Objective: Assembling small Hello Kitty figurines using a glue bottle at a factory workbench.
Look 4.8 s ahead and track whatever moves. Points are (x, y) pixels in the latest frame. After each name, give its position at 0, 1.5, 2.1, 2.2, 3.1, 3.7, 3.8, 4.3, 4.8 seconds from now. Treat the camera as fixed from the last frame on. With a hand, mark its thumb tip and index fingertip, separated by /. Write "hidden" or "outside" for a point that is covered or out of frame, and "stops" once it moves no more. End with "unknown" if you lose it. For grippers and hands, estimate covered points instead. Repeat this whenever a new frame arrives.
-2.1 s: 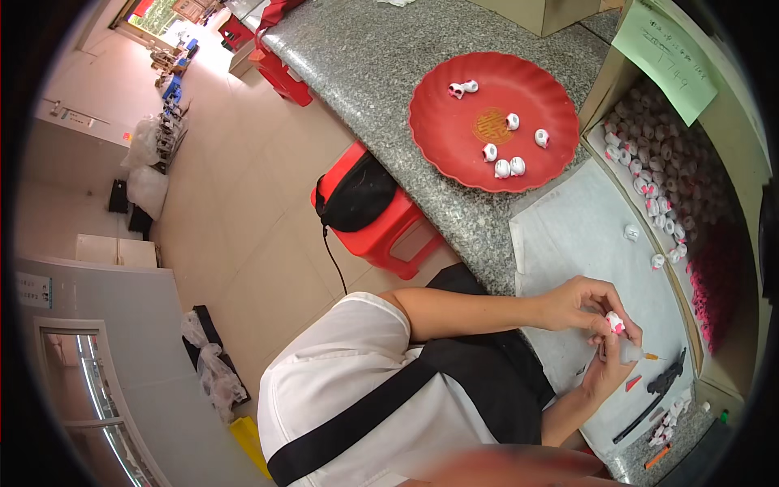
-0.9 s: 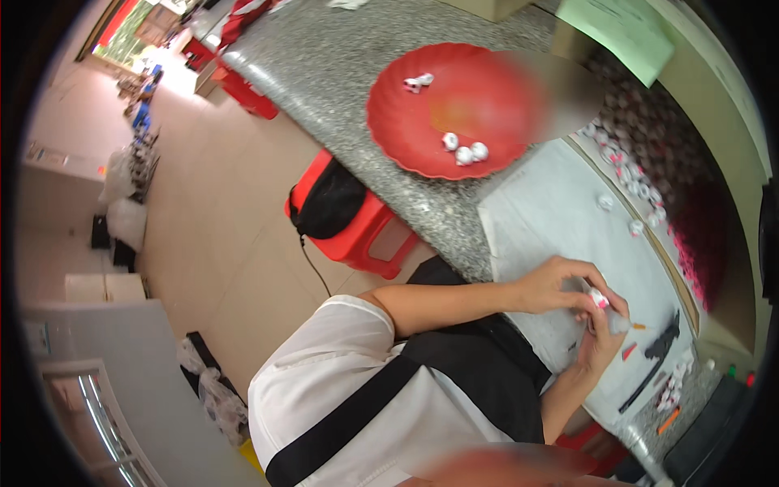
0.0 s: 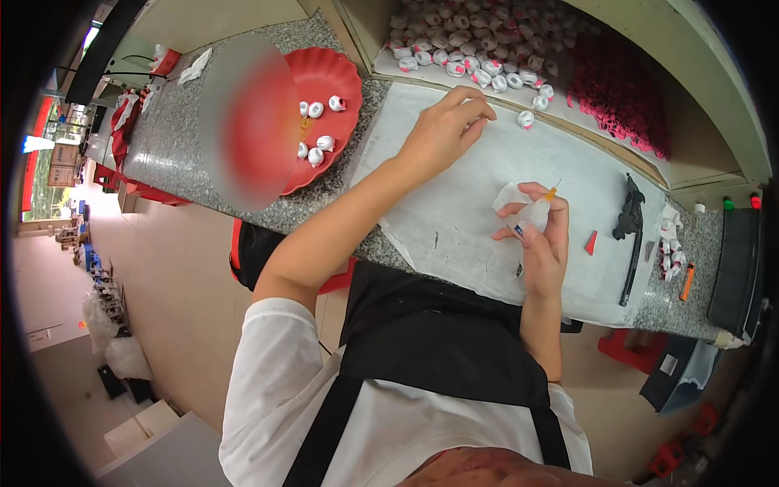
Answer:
translucent glue bottle with orange needle tip: (534, 215) (543, 255) (547, 257) (548, 255) (548, 259) (545, 256) (544, 256) (541, 258) (568, 253)
left hand: (478, 126)/(486, 117) (485, 210)/(484, 175) (485, 209)/(484, 174) (486, 210)/(485, 175) (486, 211)/(485, 175) (489, 217)/(489, 181) (488, 217)/(489, 181) (490, 215)/(492, 183) (485, 208)/(487, 173)
right hand: (532, 223)/(538, 193) (511, 265)/(557, 248) (516, 265)/(561, 250) (519, 262)/(564, 248) (520, 265)/(564, 250) (515, 263)/(559, 249) (511, 261)/(559, 248) (508, 264)/(552, 249) (544, 255)/(580, 246)

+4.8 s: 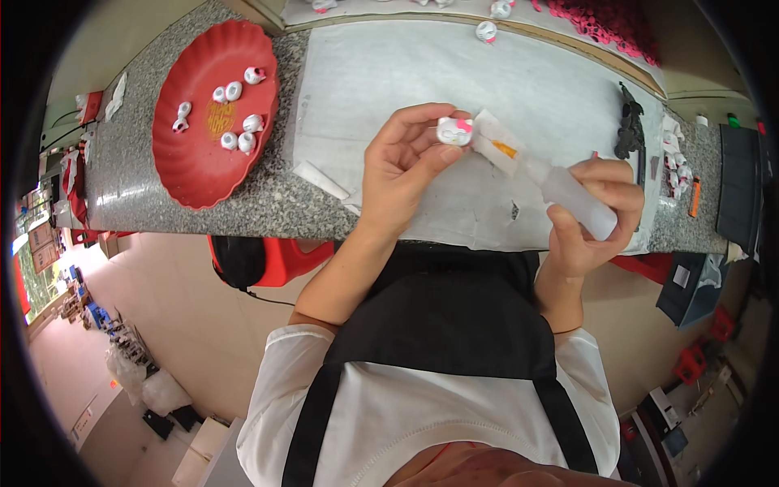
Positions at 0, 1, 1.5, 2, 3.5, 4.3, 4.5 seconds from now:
translucent glue bottle with orange needle tip: (573, 198) (567, 44) (569, 161) (530, 158) (525, 171) stops
white Hello Kitty head with pink bow: (455, 130) (439, 122) (452, 133) (464, 141) (474, 164) (475, 154) (474, 154)
tiny pink toy sunglasses: hidden hidden (500, 150) (470, 152) (478, 174) hidden hidden
left hand: (456, 152)/(448, 108) (445, 144)/(429, 101) (456, 154)/(446, 114) (463, 159)/(466, 129) (465, 176)/(467, 152) (467, 169)/(471, 138) (465, 169)/(469, 138)
right hand: (542, 203)/(588, 188) (556, 44)/(557, 31) (519, 150)/(522, 144) (486, 157)/(490, 149) (479, 178)/(481, 150) (483, 168)/(481, 135) (481, 167)/(480, 137)

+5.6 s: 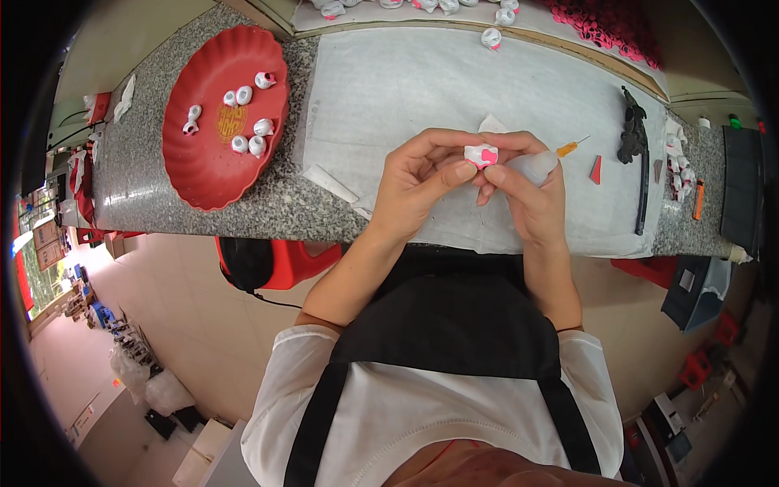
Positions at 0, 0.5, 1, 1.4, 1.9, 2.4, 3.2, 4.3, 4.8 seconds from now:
translucent glue bottle with orange needle tip: (533, 168) (536, 172) (527, 174) (534, 178) (586, 177) (526, 173) (561, 169) (556, 151) (608, 198)
white Hello Kitty head with pink bow: (481, 156) (482, 164) (449, 133) (457, 141) (466, 141) (480, 158) (469, 174) (195, 138) (195, 138)
white Hello Kitty head with pink bow: (491, 38) (491, 38) (491, 38) (491, 38) (491, 38) (491, 38) (491, 38) hidden (471, 134)
tiny pink toy sunglasses: hidden (482, 175) (454, 142) (464, 149) (471, 150) hidden hidden hidden hidden
folded white tissue: (492, 125) (492, 125) (494, 142) (490, 132) (557, 130) (513, 133) stops
left hand: (473, 170)/(476, 141) (475, 180)/(476, 151) (440, 148)/(440, 117) (454, 158)/(446, 126) (462, 158)/(457, 128) (472, 174)/(476, 142) (486, 178)/(486, 143) (491, 54)/(481, 43) (470, 155)/(466, 113)
right hand: (493, 169)/(486, 141) (495, 174)/(489, 145) (519, 166)/(517, 151) (498, 152)/(503, 143) (544, 151)/(557, 140) (480, 174)/(484, 139) (522, 175)/(525, 125) (552, 163)/(557, 121) (588, 209)/(621, 183)

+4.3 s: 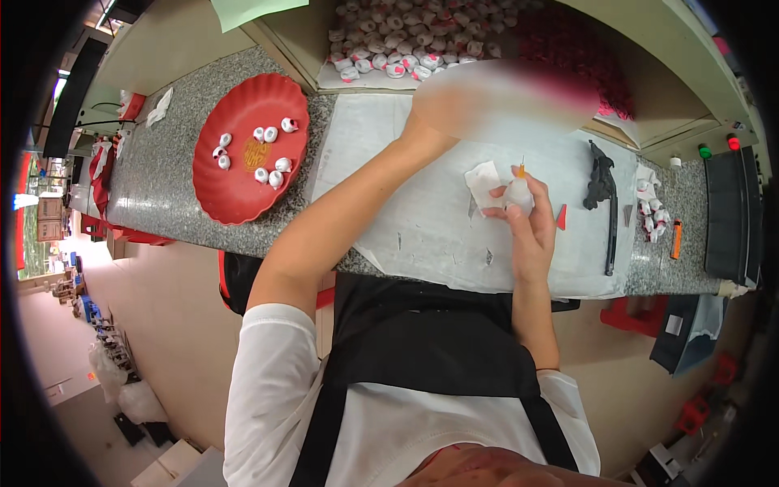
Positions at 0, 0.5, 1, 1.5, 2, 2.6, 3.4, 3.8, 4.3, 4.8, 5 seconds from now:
translucent glue bottle with orange needle tip: (517, 197) (551, 226) (497, 243) (494, 246) (496, 249) (496, 248) (496, 247) (515, 237) (538, 225) (543, 189) (539, 186)
left hand: (472, 118)/(464, 109) (441, 199)/(440, 166) (435, 203)/(431, 166) unknown
right hand: (513, 207)/(519, 172) (533, 236)/(565, 214) (467, 256)/(511, 233) (466, 263)/(510, 235) (472, 259)/(513, 237) unknown

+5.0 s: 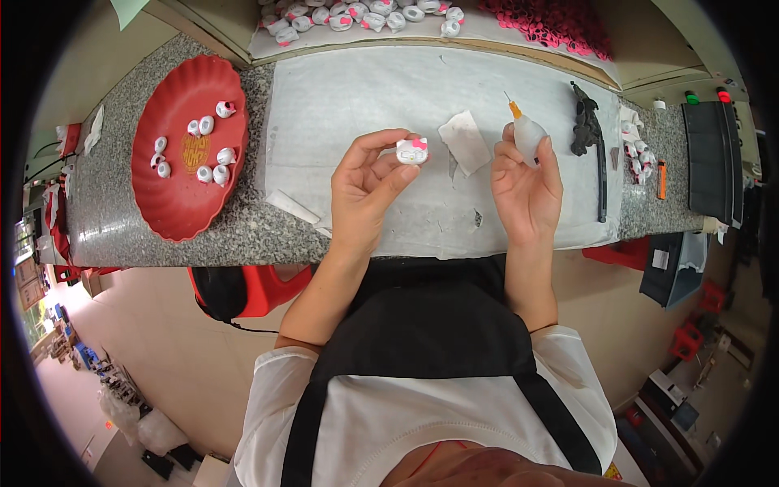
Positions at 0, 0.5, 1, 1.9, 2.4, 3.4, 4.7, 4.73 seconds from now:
translucent glue bottle with orange needle tip: (528, 139) (548, 143) (522, 155) (464, 202) (472, 227) (478, 224) (472, 228) (471, 228)
long black craft knife: (602, 178) (602, 178) (602, 178) (600, 165) (538, 184) (546, 174) (539, 199) (544, 191)
left hand: (415, 170)/(404, 135) (418, 170)/(416, 149) (420, 167)/(419, 140) (476, 179)/(485, 161) (495, 184)/(498, 195) (502, 188)/(505, 208) stops
right hand: (548, 143)/(525, 122) (564, 150)/(546, 127) (534, 165)/(517, 139) (603, 173)/(617, 157) (559, 203)/(558, 174) (562, 209)/(549, 182) (553, 206)/(541, 182) (554, 204)/(540, 179)

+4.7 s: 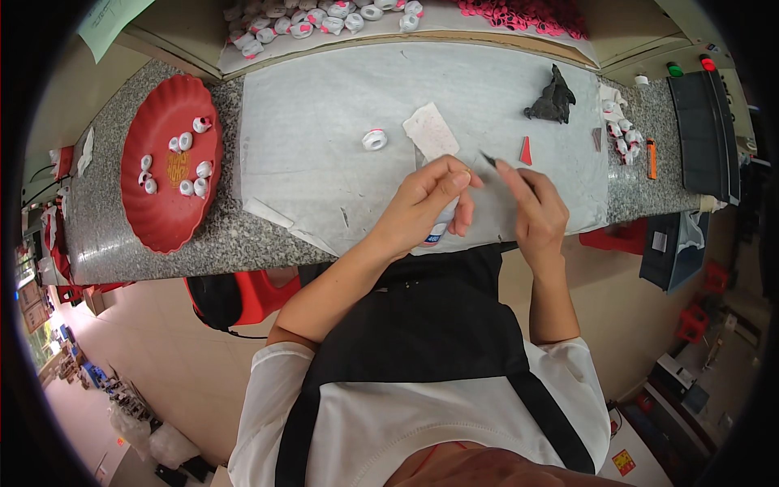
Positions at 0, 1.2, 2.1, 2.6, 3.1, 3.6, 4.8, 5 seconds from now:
translucent glue bottle with orange needle tip: (441, 220) (440, 195) (428, 179) (431, 183) (435, 186) hidden (438, 188) (436, 187)
long black craft knife: (516, 177) (588, 166) stops
crumpled black rag: (551, 99) (493, 111) (529, 100) (531, 94) (532, 96) (495, 154) (520, 162) (568, 119)
small red and gray sandpaper wedge: (526, 151) (526, 151) (526, 151) (526, 151) (508, 144) hidden (478, 169) (477, 173)
left hand: (466, 176)/(474, 192) (462, 162)/(467, 159) (465, 171)/(466, 167) stops
right hand: (531, 190)/(512, 165) (517, 131)/(518, 122) (551, 134)/(553, 121) (538, 131)/(540, 120) (531, 137)/(528, 124) (516, 150)/(516, 149) (557, 155)/(559, 140) (586, 135)/(593, 126)

